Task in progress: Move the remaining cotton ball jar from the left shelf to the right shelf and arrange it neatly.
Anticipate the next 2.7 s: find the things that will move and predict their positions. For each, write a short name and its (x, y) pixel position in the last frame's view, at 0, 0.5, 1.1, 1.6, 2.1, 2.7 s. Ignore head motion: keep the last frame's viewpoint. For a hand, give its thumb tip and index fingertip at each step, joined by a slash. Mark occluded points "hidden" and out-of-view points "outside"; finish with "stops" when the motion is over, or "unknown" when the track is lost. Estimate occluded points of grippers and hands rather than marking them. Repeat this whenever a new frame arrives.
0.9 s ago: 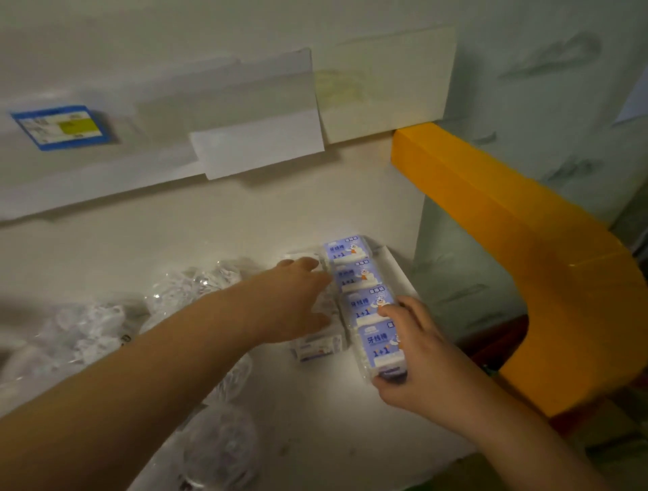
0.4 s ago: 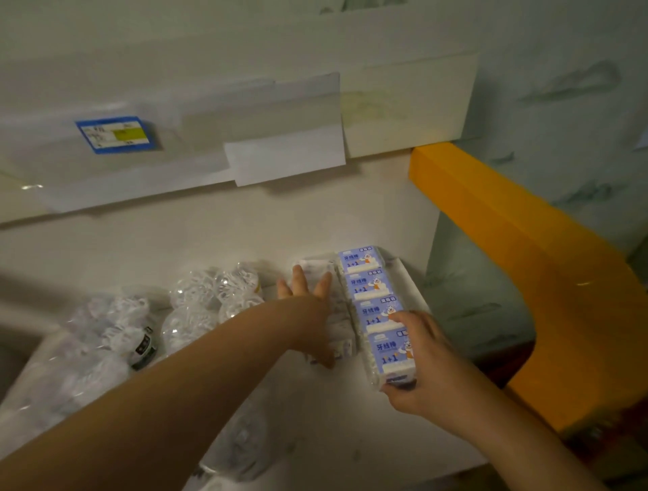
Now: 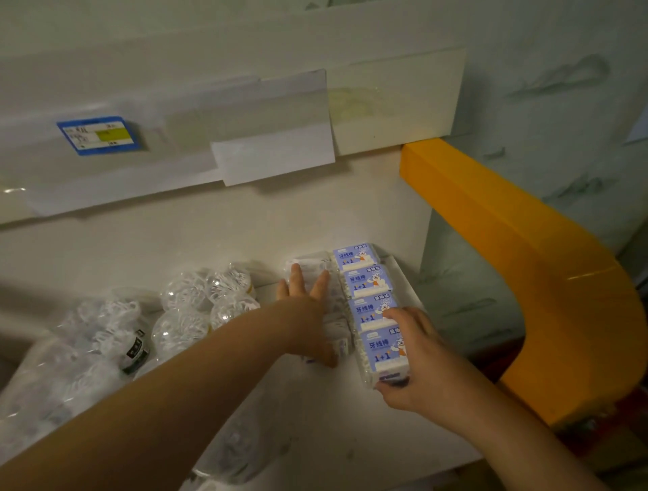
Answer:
left hand: (335, 362)/(327, 267) (324, 360)/(327, 269) (320, 363)/(325, 264) (322, 359)/(325, 262) stops
right hand: (373, 386)/(383, 313) (355, 345)/(376, 294) (361, 296)/(376, 299) (360, 272)/(374, 248) (365, 296)/(369, 272) (383, 372)/(368, 322)

